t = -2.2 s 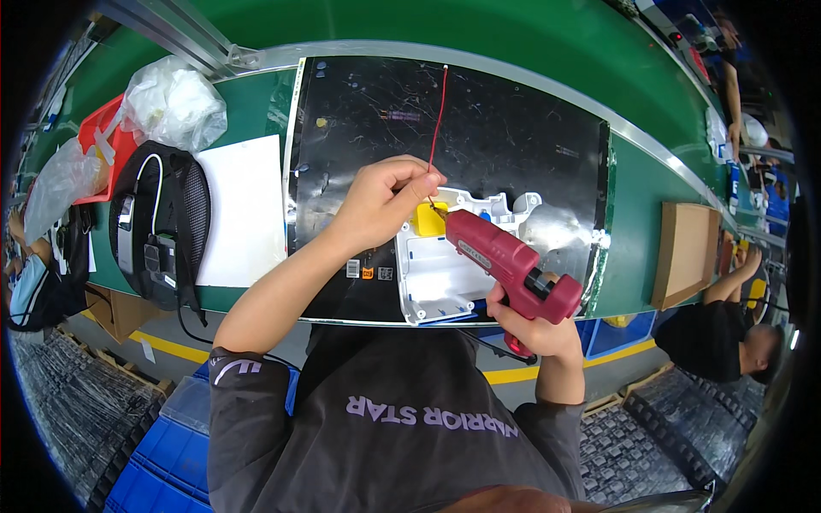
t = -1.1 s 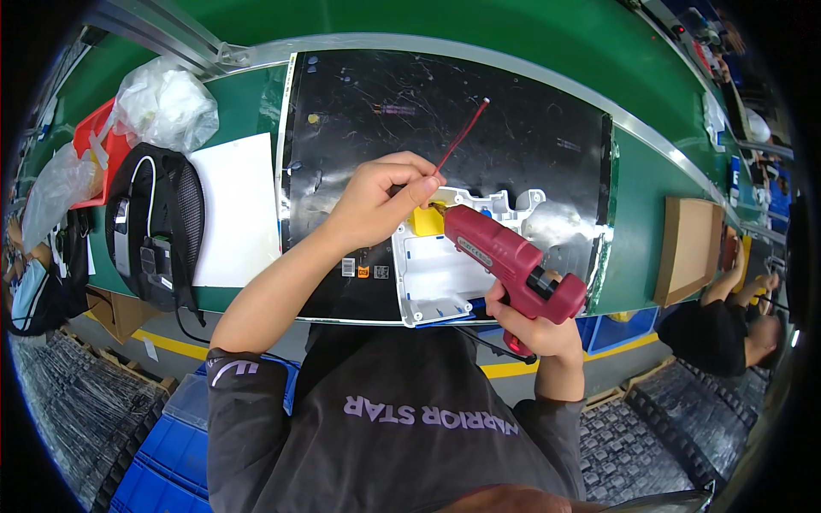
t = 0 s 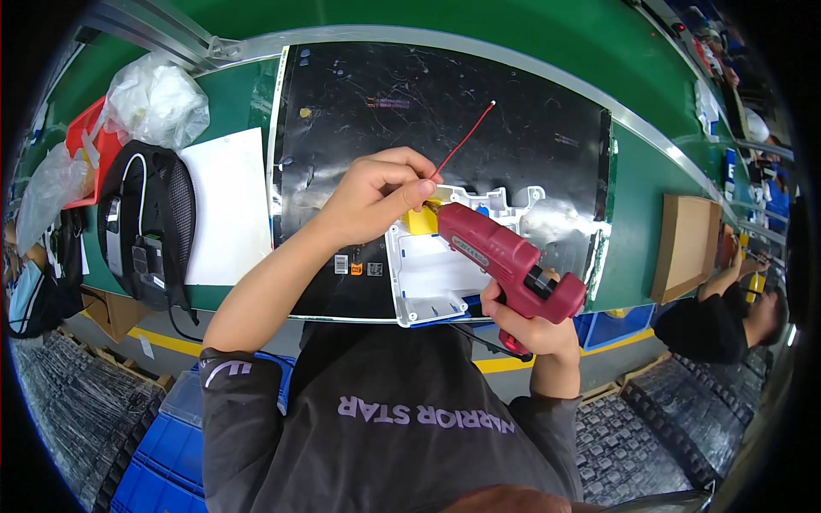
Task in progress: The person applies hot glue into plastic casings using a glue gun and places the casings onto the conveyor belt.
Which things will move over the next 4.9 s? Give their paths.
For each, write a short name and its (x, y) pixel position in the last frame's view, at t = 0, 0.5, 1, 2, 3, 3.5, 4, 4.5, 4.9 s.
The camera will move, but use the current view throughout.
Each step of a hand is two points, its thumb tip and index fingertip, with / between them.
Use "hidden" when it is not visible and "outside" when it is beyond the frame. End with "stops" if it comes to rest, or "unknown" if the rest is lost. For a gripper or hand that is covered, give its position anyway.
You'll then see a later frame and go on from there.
red hot glue gun: (511, 260) (514, 261) (513, 267) (527, 272) (530, 279) (530, 294) (531, 296) (551, 288) (547, 276)
white and blue plastic casing: (444, 253) (443, 253) (443, 254) (454, 252) (463, 256) (476, 266) (485, 261) (478, 160) outside
left hand: (429, 190)/(421, 205) (427, 188)/(423, 199) (431, 185)/(416, 206) (424, 184)/(426, 191) (423, 185)/(430, 180) (430, 188)/(436, 184) (422, 172)/(431, 169) (398, 69)/(410, 73) outside
right hand: (494, 310)/(495, 297) (496, 311)/(497, 298) (496, 316)/(498, 304) (506, 323)/(507, 309) (506, 330)/(507, 316) (508, 344)/(510, 330) (509, 346)/(511, 334) (526, 344)/(526, 321) (526, 331)/(524, 305)

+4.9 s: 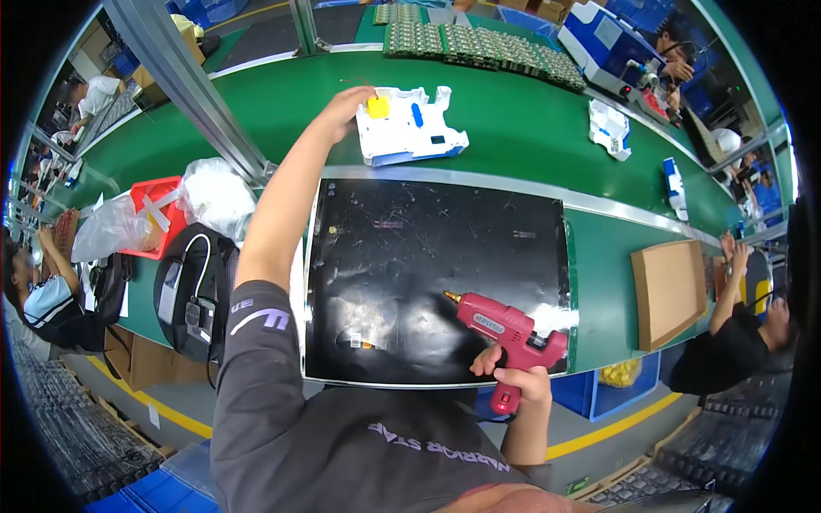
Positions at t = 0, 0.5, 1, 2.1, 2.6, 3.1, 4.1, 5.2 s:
red hot glue gun: (511, 333) (497, 327) (494, 262) (494, 267) (491, 270) (488, 273) stops
white and blue plastic casing: (408, 126) (382, 106) (359, 107) stops
left hand: (373, 91)/(377, 89) (322, 82)/(325, 86) (386, 283)/(393, 263) (408, 311)/(410, 307) stops
right hand: (501, 379)/(496, 359) (486, 370)/(481, 354) (481, 299)/(477, 286) (487, 302)/(478, 284) (486, 307)/(476, 288) (479, 308)/(468, 291) (472, 304)/(466, 288) (467, 299)/(462, 286)

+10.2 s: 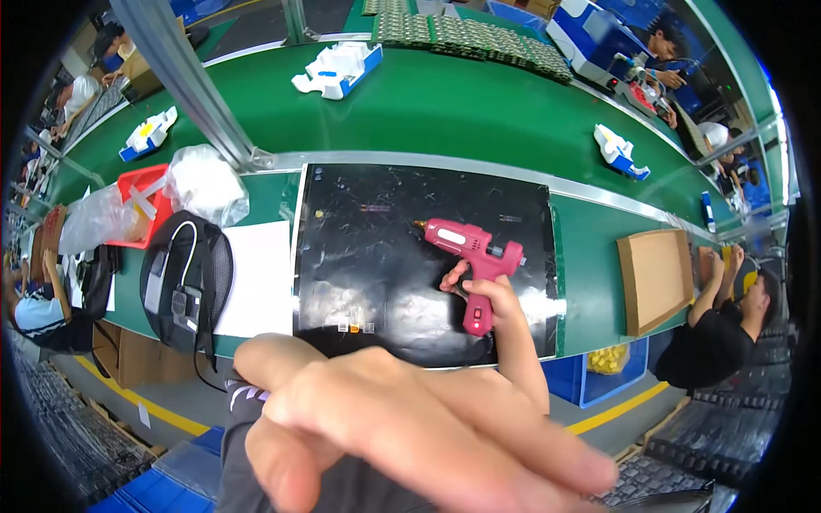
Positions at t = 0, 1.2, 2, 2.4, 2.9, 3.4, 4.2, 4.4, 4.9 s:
red hot glue gun: (477, 253) (475, 255) (473, 254) (470, 245) (472, 251) (478, 258) (477, 245) (500, 251) (538, 264)
white and blue plastic casing: (621, 153) (621, 153) (621, 153) (621, 153) (621, 153) (610, 149) (492, 142) (420, 212) (415, 293)
left hand: (273, 495)/outside (277, 465)/outside (494, 337)/(515, 318) (509, 302)/(525, 288) (539, 205)/(543, 194) (542, 143)/(548, 131) (429, 191)/(417, 172) (373, 277)/(367, 259) (385, 351)/(387, 335)
right hand: (466, 287)/(459, 269) (466, 289)/(458, 271) (463, 290)/(455, 275) (466, 289)/(462, 269) (453, 274)/(449, 260) (452, 269)/(448, 256) (464, 271)/(458, 256) (482, 268)/(478, 252) (528, 293)/(523, 273)

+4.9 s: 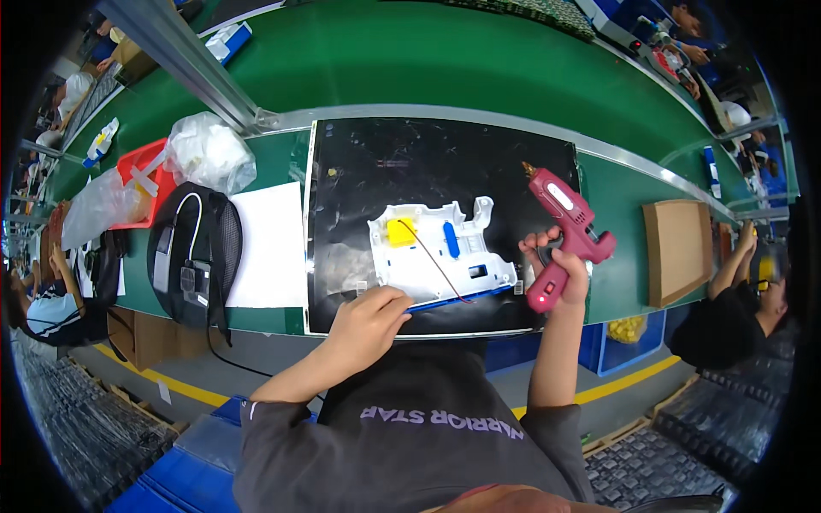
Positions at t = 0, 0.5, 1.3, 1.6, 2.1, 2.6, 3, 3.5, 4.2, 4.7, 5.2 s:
red hot glue gun: (570, 224) (569, 245) (528, 267) (479, 276) (481, 275) (481, 276) stops
white and blue plastic casing: (439, 256) (436, 258) (437, 263) (421, 266) (417, 261) (415, 260) (415, 260) (415, 260) (415, 259) stops
left hand: (406, 318)/(407, 301) (411, 238)/(418, 226) (411, 211)/(411, 211) (416, 216)/(418, 218) (418, 218)/(417, 221) (418, 218)/(417, 221) (418, 218)/(418, 222) (418, 220)/(417, 224) (416, 222)/(417, 223) (414, 219)/(416, 225) (413, 219)/(414, 230)
right hand: (558, 256)/(553, 234) (557, 294)/(548, 264) (511, 322)/(505, 297) (470, 318)/(469, 307) (470, 315)/(472, 306) stops

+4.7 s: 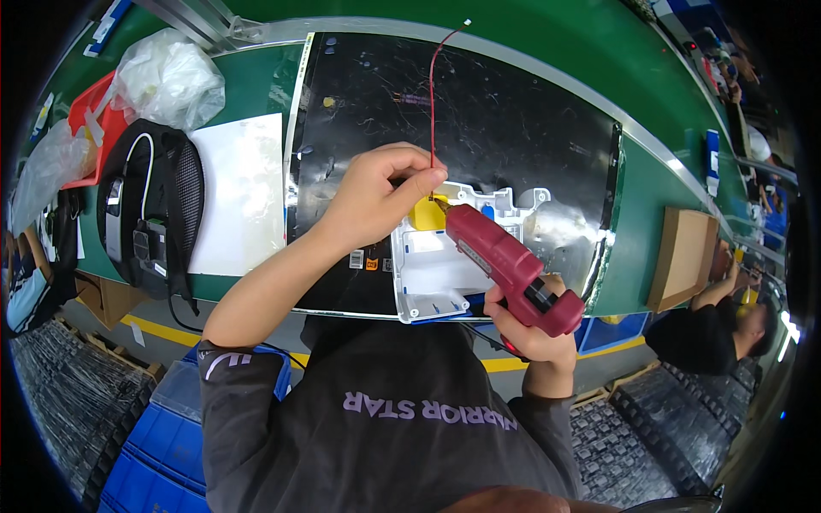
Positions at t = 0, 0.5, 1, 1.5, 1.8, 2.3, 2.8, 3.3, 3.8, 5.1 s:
red hot glue gun: (513, 267) (516, 266) (517, 267) (517, 268) (518, 269) (520, 268) (521, 271) (521, 273) (520, 273) (562, 277)
left hand: (436, 178)/(435, 184) (435, 178)/(431, 191) (442, 188)/(431, 205) (443, 191)/(434, 204) (445, 188)/(427, 208) (446, 187)/(427, 207) (444, 191)/(436, 201) (444, 188)/(426, 208) (445, 188)/(426, 207) (443, 185)/(442, 189)
right hand: (493, 307)/(497, 297) (496, 309)/(500, 298) (500, 313)/(503, 300) (501, 314)/(503, 301) (502, 314)/(503, 301) (503, 316)/(503, 301) (502, 313)/(506, 302) (500, 317)/(505, 304) (498, 315)/(505, 305) (539, 340)/(537, 310)

